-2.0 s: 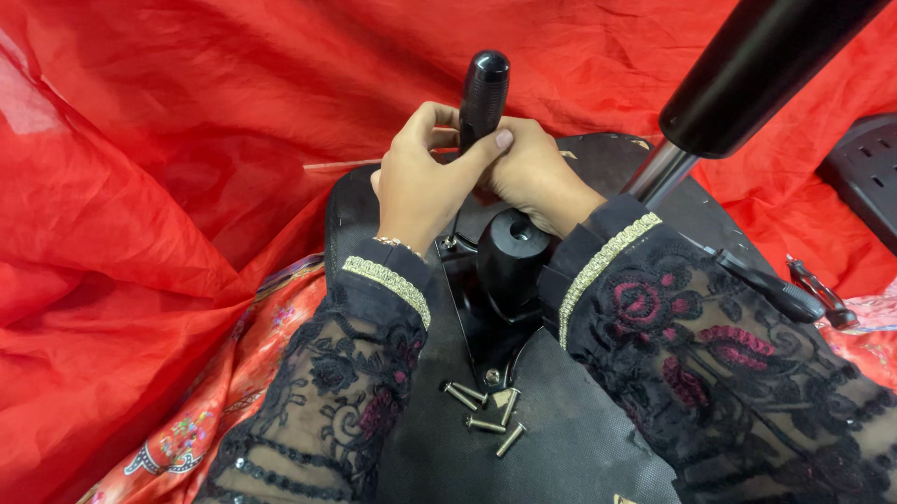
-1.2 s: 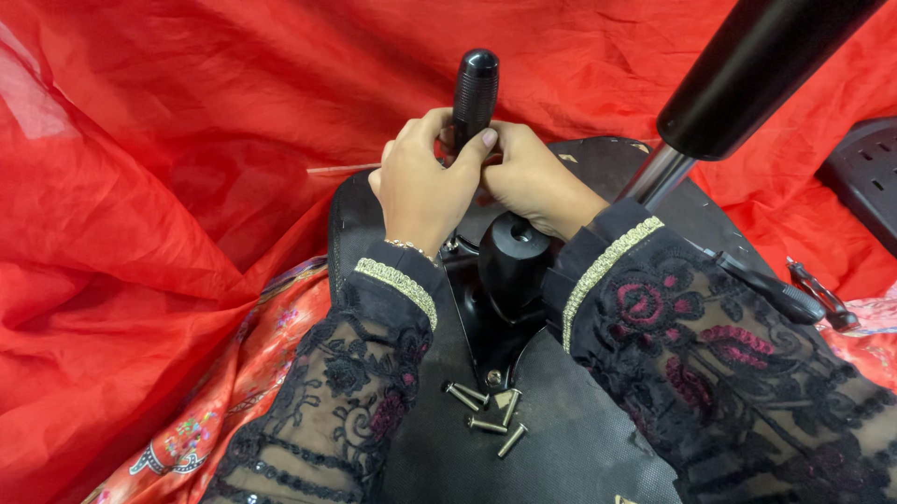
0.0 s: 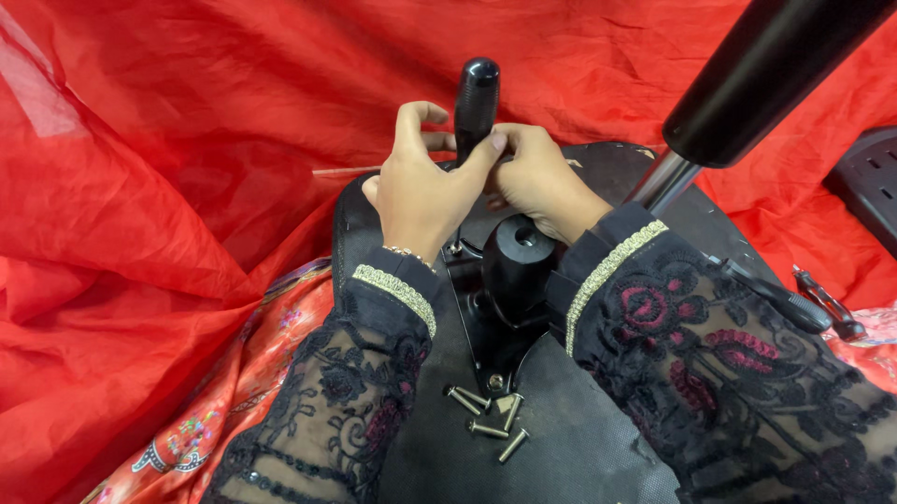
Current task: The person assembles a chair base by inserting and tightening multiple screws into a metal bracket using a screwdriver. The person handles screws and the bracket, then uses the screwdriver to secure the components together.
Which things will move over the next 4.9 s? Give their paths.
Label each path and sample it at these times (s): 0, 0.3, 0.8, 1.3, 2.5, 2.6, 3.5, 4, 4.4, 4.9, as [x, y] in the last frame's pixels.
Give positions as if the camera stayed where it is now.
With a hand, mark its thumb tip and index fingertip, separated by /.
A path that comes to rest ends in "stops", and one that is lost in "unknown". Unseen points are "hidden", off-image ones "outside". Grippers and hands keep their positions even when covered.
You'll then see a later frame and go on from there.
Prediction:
left hand: [501, 142]/[446, 123] [501, 137]/[460, 131] [481, 140]/[460, 133] [488, 138]/[460, 125] [493, 138]/[455, 123] [511, 141]/[459, 122] [506, 148]/[463, 112] [499, 140]/[467, 114] [504, 137]/[467, 116] [495, 133]/[464, 118]

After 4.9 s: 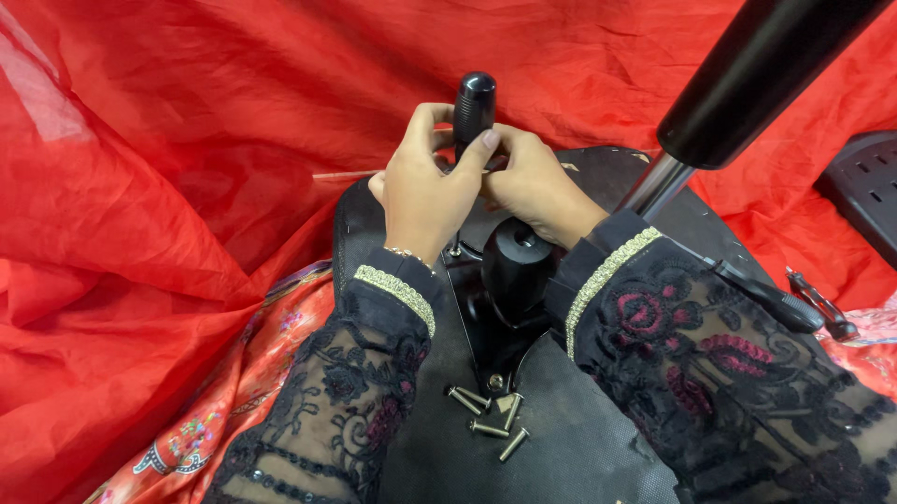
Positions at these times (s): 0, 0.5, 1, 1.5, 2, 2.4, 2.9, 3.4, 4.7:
black-handled screwdriver: [472, 126] [474, 132] [485, 131] [479, 130] [475, 137] [476, 140] [491, 144] [488, 137] [493, 129]
left hand: [494, 138]/[464, 124] [498, 141]/[463, 117] [501, 146]/[470, 115] [496, 144]/[468, 109] [500, 152]/[469, 113] [511, 151]/[473, 125] [431, 162]/[444, 152] [469, 259]/[459, 245] [433, 183]/[436, 171]
right hand: [470, 174]/[462, 152] [471, 175]/[461, 157] [470, 172]/[462, 151] [471, 174]/[458, 140] [464, 180]/[456, 160] [467, 183]/[457, 155] [450, 188]/[469, 161] [464, 166]/[469, 168] [457, 171]/[483, 158]

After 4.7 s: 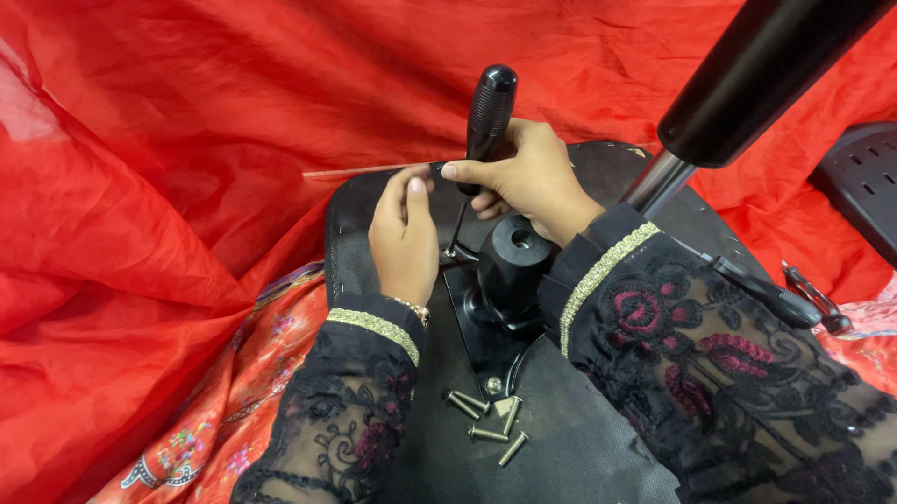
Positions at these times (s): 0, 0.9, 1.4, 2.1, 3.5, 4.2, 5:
black-handled screwdriver: [486, 125] [467, 120] [461, 119] [463, 123] [474, 122] [476, 124] [484, 128]
left hand: [424, 181]/[427, 168] [501, 142]/[449, 119] [474, 145]/[448, 111] [472, 141]/[448, 119] [434, 220]/[437, 216] [447, 258]/[444, 251] [445, 279]/[441, 259]
right hand: [449, 169]/[476, 155] [467, 160]/[456, 157] [457, 170]/[444, 144] [458, 166]/[456, 150] [449, 175]/[460, 159] [443, 183]/[470, 174] [449, 174]/[478, 165]

